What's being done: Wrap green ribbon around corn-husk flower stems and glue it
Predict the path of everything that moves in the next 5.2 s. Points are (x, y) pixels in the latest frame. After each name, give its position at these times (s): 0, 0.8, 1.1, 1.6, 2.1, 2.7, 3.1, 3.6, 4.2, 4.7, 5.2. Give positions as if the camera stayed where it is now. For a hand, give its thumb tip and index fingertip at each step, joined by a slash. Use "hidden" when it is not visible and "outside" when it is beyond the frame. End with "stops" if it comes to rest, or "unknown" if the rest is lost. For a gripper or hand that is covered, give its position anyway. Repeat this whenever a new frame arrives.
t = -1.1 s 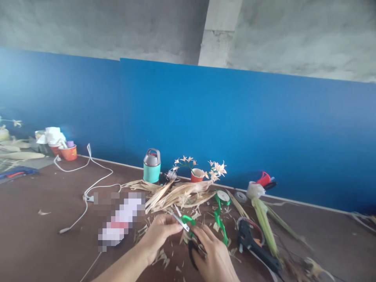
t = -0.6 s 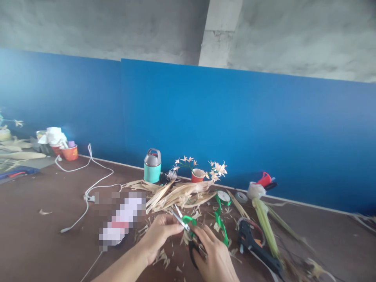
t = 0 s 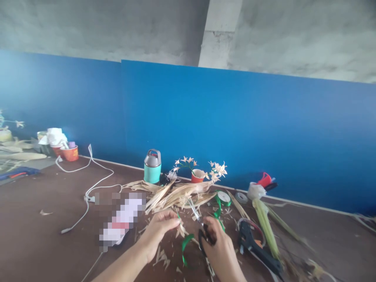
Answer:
black-handled scissors: (203, 227) (194, 230) (194, 230) (194, 230) (194, 230) (194, 230) (194, 230) (194, 230) hidden hidden hidden
small corn-husk flower: (181, 228) (182, 230) (181, 229) (186, 228) (179, 216) (180, 218) (178, 218) (180, 218) (183, 221) stops
left hand: (181, 221)/(178, 226) (185, 226)/(181, 229) (186, 233)/(183, 236) (190, 231)/(190, 222) (184, 221)/(182, 227) (186, 227)/(184, 233) (185, 225)/(181, 235) (186, 227)/(186, 234) (187, 228)/(190, 232) (181, 227)/(184, 232) (181, 226)/(182, 237)
right hand: (204, 236)/(202, 225) (194, 230)/(190, 225) (184, 229)/(184, 231) (195, 222)/(194, 228) (187, 227)/(187, 236) (184, 232)/(186, 240) (184, 230)/(183, 241) (183, 233)/(186, 245) (187, 234)/(185, 243) (190, 226)/(189, 237) (187, 231)/(189, 242)

